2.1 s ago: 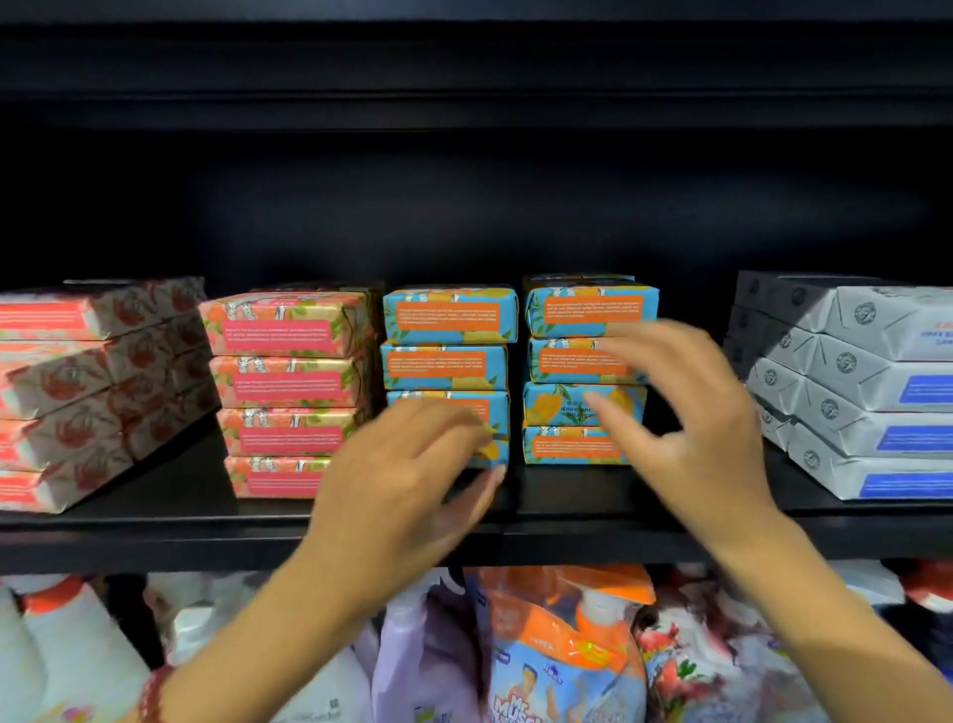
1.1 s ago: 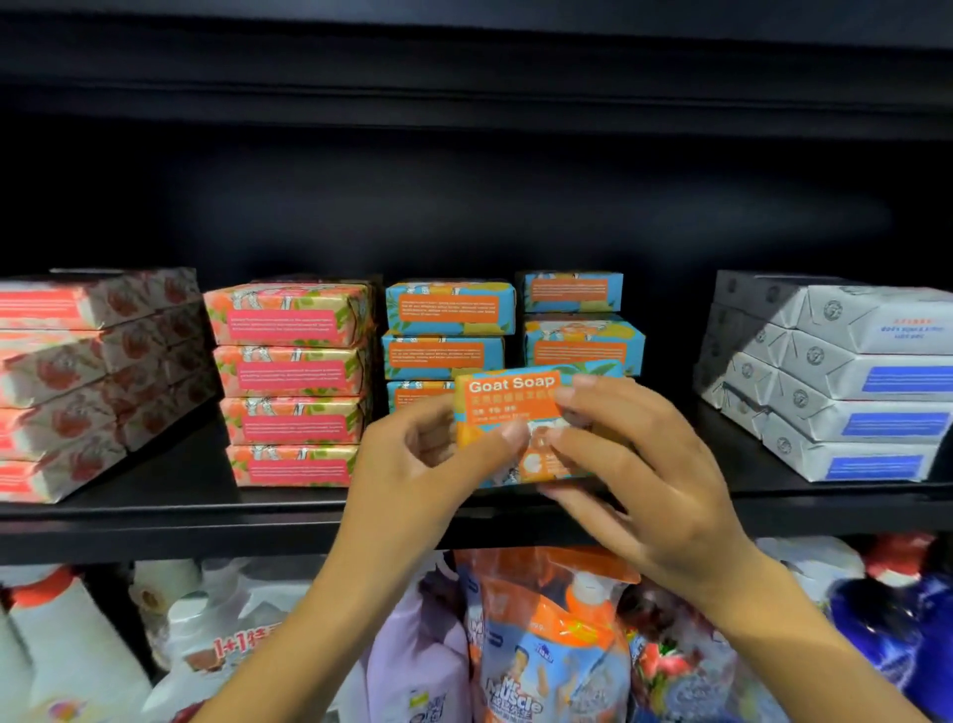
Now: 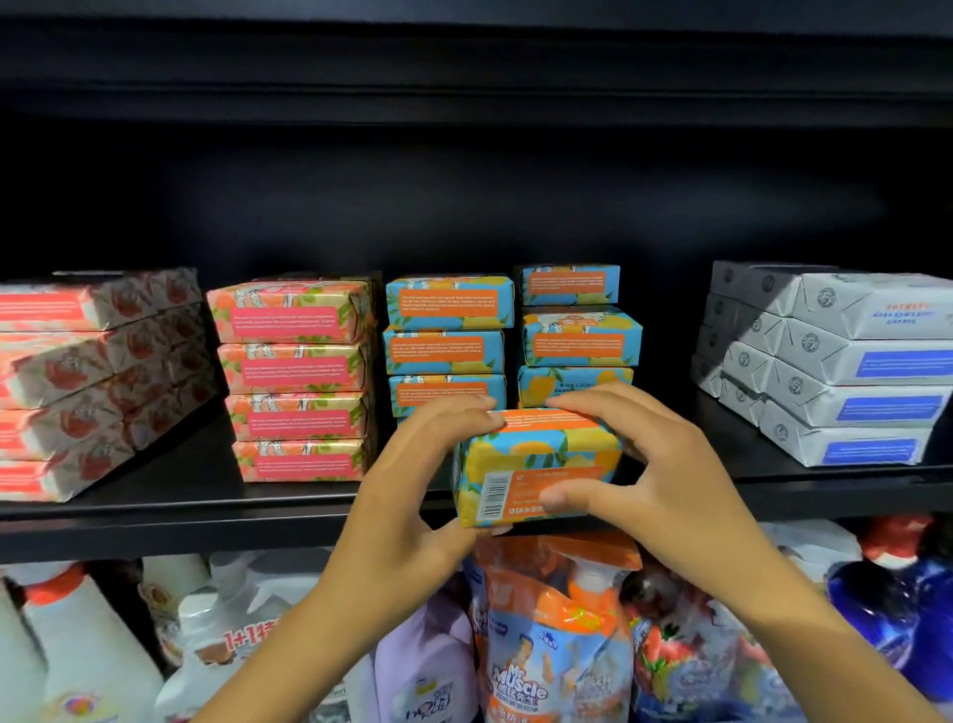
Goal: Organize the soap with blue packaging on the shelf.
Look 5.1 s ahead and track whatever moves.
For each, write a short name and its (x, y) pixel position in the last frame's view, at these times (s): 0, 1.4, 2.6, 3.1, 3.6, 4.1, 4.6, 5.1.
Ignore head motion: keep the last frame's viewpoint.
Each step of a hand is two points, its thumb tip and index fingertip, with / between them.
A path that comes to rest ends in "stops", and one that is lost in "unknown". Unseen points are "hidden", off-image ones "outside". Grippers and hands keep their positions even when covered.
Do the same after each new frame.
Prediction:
blue and orange soap bar: (536, 467) (458, 455) stops
blue and orange soap bar: (581, 337) (581, 337) (570, 347) (528, 417) (515, 427) (522, 466) (515, 454) (509, 464)
left hand: (524, 501)/(505, 407) (469, 478)/(458, 446) (495, 504)/(475, 496) (490, 398)/(495, 429) (492, 448)/(488, 406) (515, 508)/(496, 419) (517, 501)/(493, 371) (512, 528)/(489, 408)
right hand: (534, 493)/(538, 403) (537, 522)/(548, 486) (588, 388)/(594, 326) (561, 430)/(560, 401) (541, 465)/(571, 343) (560, 467)/(557, 420) (534, 478)/(529, 387) (566, 486)/(539, 446)

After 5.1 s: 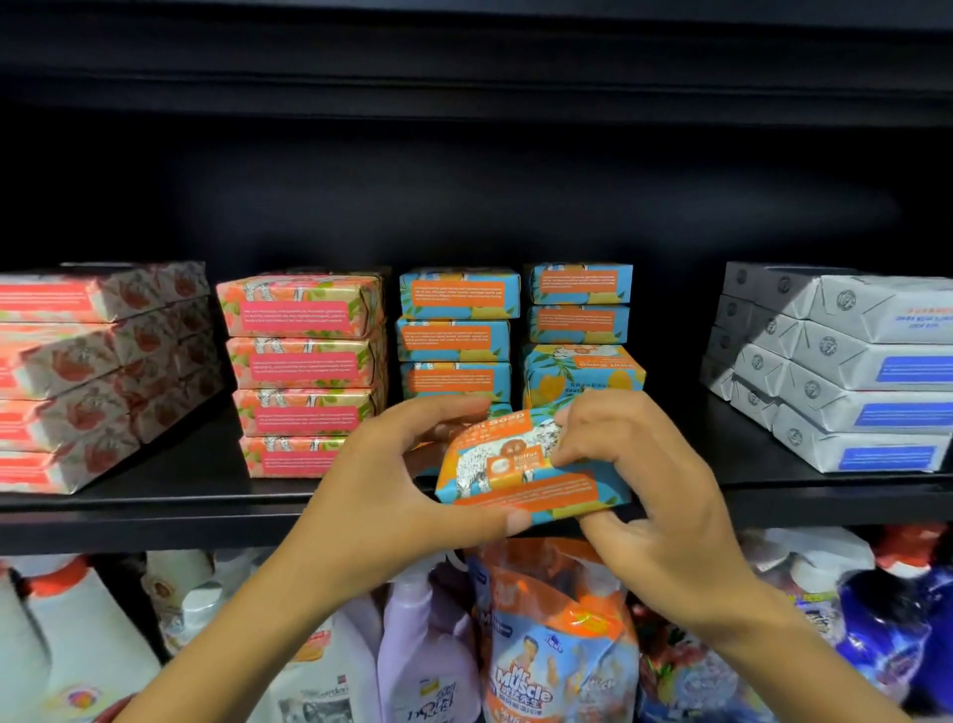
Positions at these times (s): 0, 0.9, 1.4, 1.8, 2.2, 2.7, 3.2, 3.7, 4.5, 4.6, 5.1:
blue and orange soap bar: (529, 465) (479, 402) (478, 404) (467, 400) stops
blue and orange soap bar: (582, 371) (582, 371) (582, 371) (583, 377) (610, 400) (585, 430) (574, 425) (536, 425) (526, 406) (492, 375) (479, 359)
left hand: (525, 530)/(501, 407) (460, 417)/(445, 388) (448, 415)/(440, 385) (528, 506)/(500, 499) (526, 493)/(511, 484) (556, 433)/(539, 426) (559, 476)/(508, 370) (540, 482)/(495, 359) (510, 469)/(479, 370) (493, 430)/(451, 348) (460, 372)/(430, 329)
right hand: (578, 487)/(553, 446) (562, 518)/(555, 485) (566, 516)/(555, 484) (577, 429)/(581, 347) (625, 422)/(631, 375) (588, 464)/(609, 403) (574, 446)/(591, 389) (547, 487)/(571, 329) (569, 429)/(579, 373) (576, 425)/(590, 369) (559, 514)/(554, 476)

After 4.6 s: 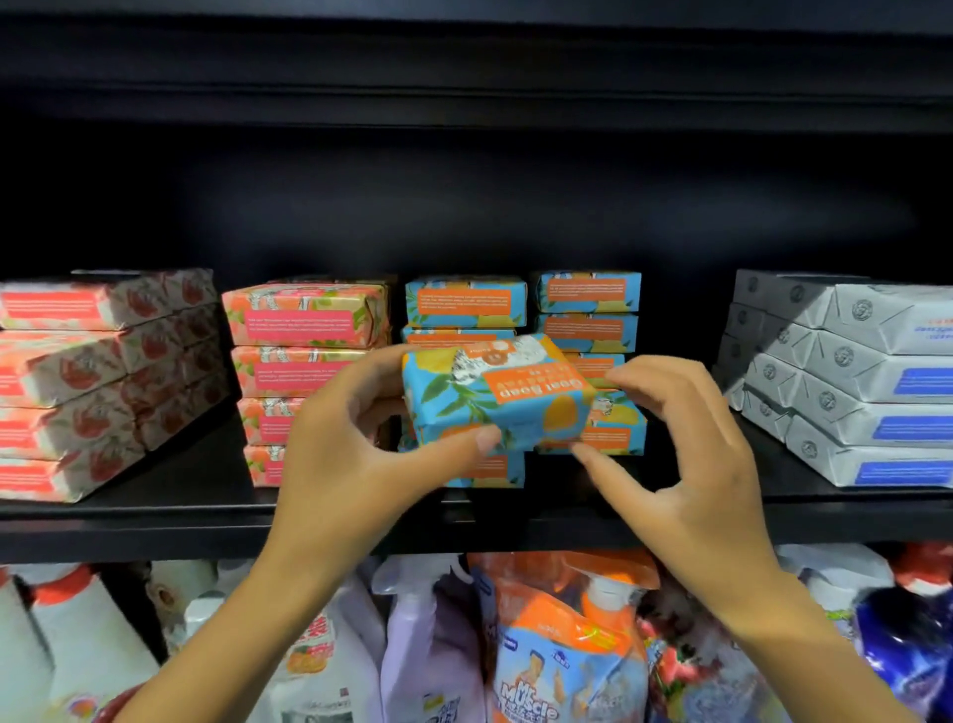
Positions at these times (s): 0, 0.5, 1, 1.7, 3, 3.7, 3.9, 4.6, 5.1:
blue and orange soap bar: (497, 392) (482, 372) (486, 382) stops
blue and orange soap bar: (608, 425) (608, 425) (608, 425) (624, 453) (589, 456) (600, 423) (575, 411) (490, 322) (469, 320)
left hand: (498, 444)/(456, 359) (466, 382)/(435, 338) (467, 422)/(447, 405) (530, 508)/(500, 511) (573, 502)/(531, 392) (556, 493)/(523, 380) (547, 478)/(502, 365) (484, 333)/(436, 267) (447, 343)/(439, 305)
right hand: (584, 438)/(598, 381) (566, 529)/(561, 488) (584, 463)/(588, 422) (592, 488)/(615, 401) (580, 523)/(613, 347) (617, 434)/(662, 387) (596, 438)/(628, 358) (571, 530)/(574, 489) (576, 530)/(569, 489)

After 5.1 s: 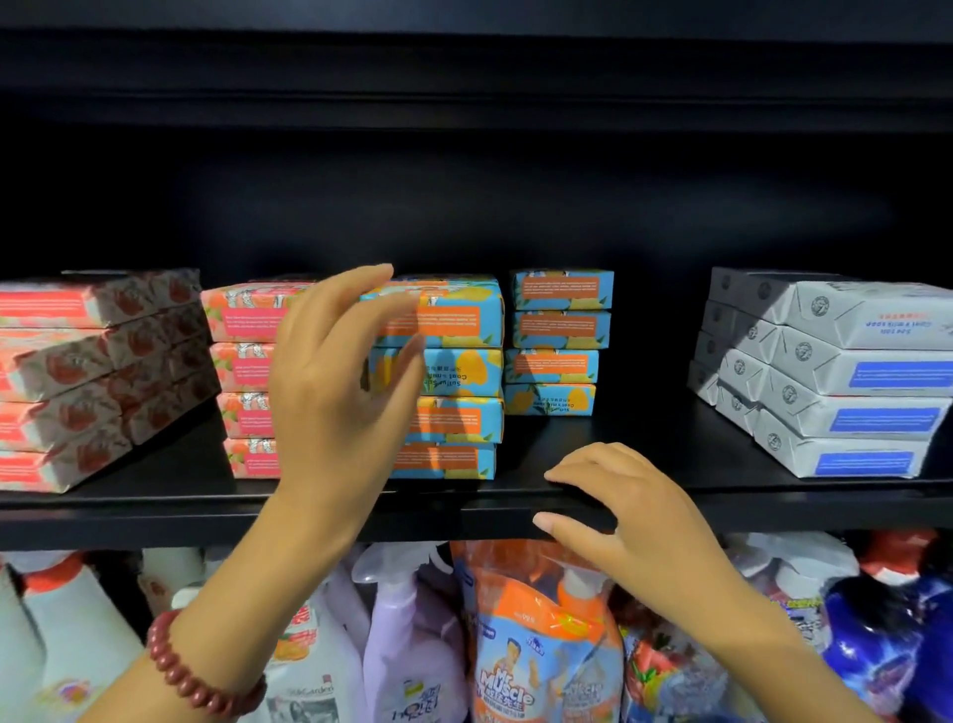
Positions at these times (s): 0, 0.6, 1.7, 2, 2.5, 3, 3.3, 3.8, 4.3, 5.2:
blue and orange soap bar: (563, 289) (563, 289) (622, 410) (651, 404) (656, 455) (659, 452) (617, 475) (447, 496) (445, 492) (473, 462)
left hand: (413, 338)/(405, 301) (617, 482)/(600, 488) (620, 417)/(598, 444) (626, 435)/(613, 396) (644, 480)/(623, 406) (652, 503)/(608, 376) (621, 520)/(553, 397) (457, 539)/(420, 452) (445, 513)/(417, 455) (503, 487)/(477, 449)
right hand: (539, 517)/(539, 479) (576, 322)/(593, 271) (652, 431)/(664, 413) (684, 431)/(679, 346) (653, 477)/(679, 411) (669, 465)/(666, 399) (609, 496)/(641, 430) (546, 545)/(549, 473) (544, 524)/(548, 491) (572, 449)/(568, 415)

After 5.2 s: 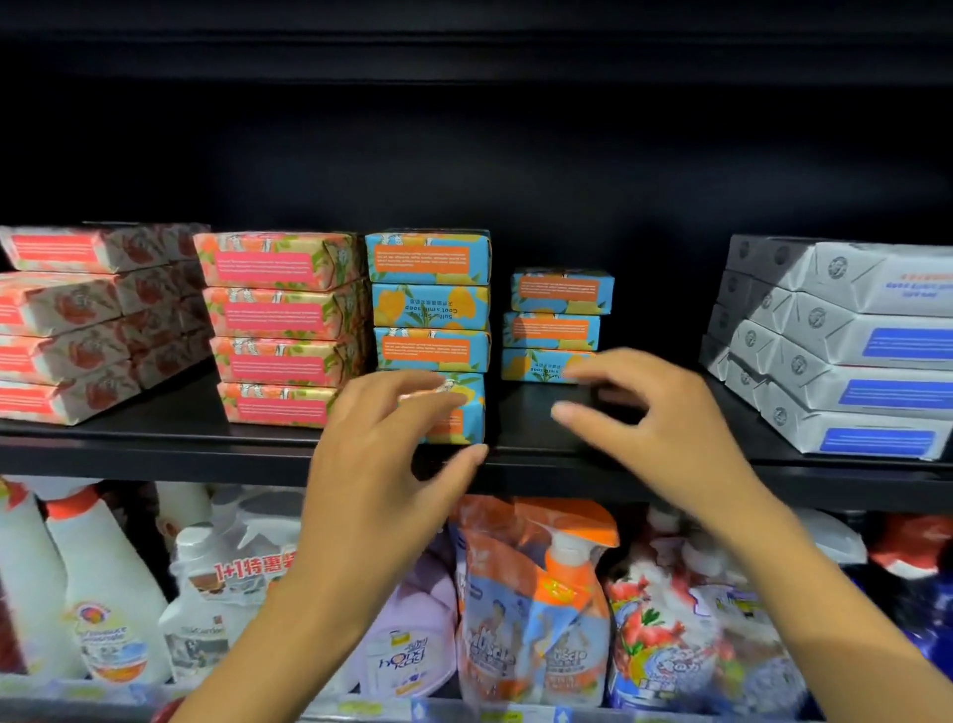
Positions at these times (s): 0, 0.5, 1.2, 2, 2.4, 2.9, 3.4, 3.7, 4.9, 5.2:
blue and orange soap bar: (444, 408) (393, 419) stops
blue and orange soap bar: (561, 291) (559, 293) (571, 375) (529, 407) (541, 435) (478, 398) (430, 375) (421, 368) (409, 369) (409, 369)
blue and orange soap bar: (551, 331) (551, 331) (551, 331) (551, 331) (551, 331) (551, 331) (551, 331) (551, 331) (585, 382) (546, 405)
left hand: (478, 440)/(458, 402) (591, 471)/(574, 459) (575, 383)/(567, 383) (515, 484)/(483, 356) (526, 478)/(498, 362) (489, 444)/(438, 347) (430, 393)/(401, 335) (411, 383)/(393, 339) (541, 370)/(540, 445) (529, 425)/(544, 410)
right hand: (554, 407)/(555, 375) (577, 323)/(585, 285) (618, 410)/(627, 361) (537, 475)/(553, 339) (543, 476)/(549, 370) (540, 446)/(562, 369) (541, 488)/(540, 452) (538, 486)/(538, 452) (632, 411)/(623, 367) (579, 439)/(611, 331)

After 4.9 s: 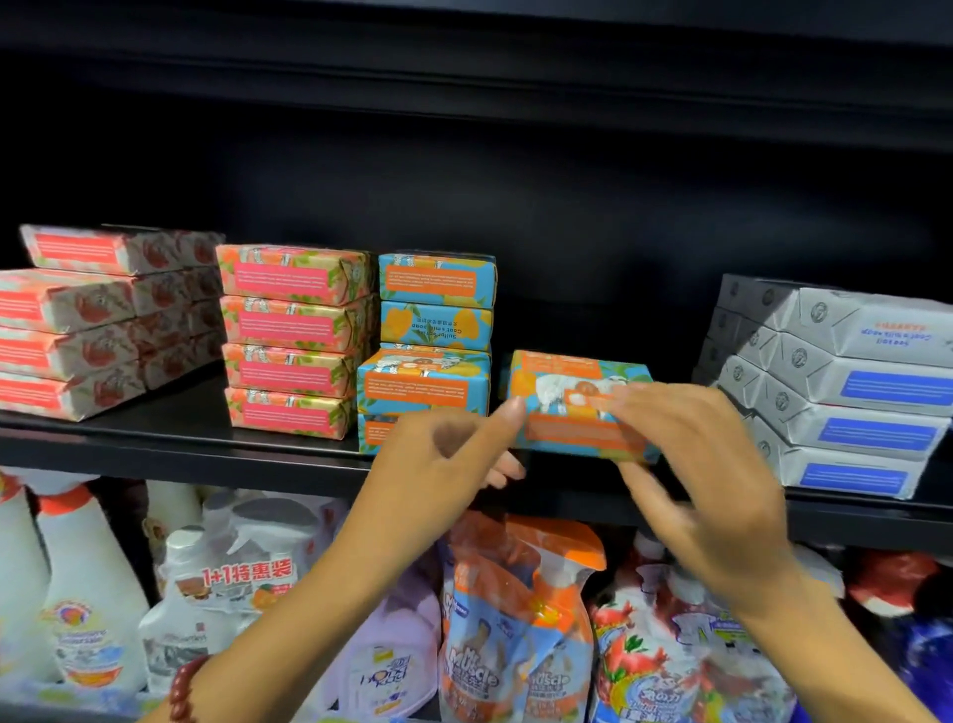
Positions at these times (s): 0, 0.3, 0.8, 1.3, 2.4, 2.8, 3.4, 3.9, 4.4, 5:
blue and orange soap bar: (581, 405) (544, 425) (516, 428) (507, 423) (433, 340) (423, 337) stops
blue and orange soap bar: (539, 387) (539, 387) (539, 387) (539, 387) (539, 387) (539, 387) (552, 390) (618, 405) (673, 404) (639, 403)
left hand: (541, 392)/(536, 463) (528, 444)/(541, 430) (485, 388)/(495, 408) (497, 477)/(462, 380) (424, 336)/(407, 311) (454, 390)/(447, 376) (579, 479)/(556, 479) (597, 453)/(542, 386) (621, 433)/(603, 386) (631, 474)/(576, 371)
right hand: (624, 435)/(617, 393) (574, 458)/(608, 359) (554, 437)/(552, 395) (528, 464)/(532, 369) (509, 502)/(520, 460) (532, 456)/(535, 432) (567, 416)/(565, 381) (596, 438)/(615, 366) (644, 460)/(655, 349) (670, 495)/(649, 354)

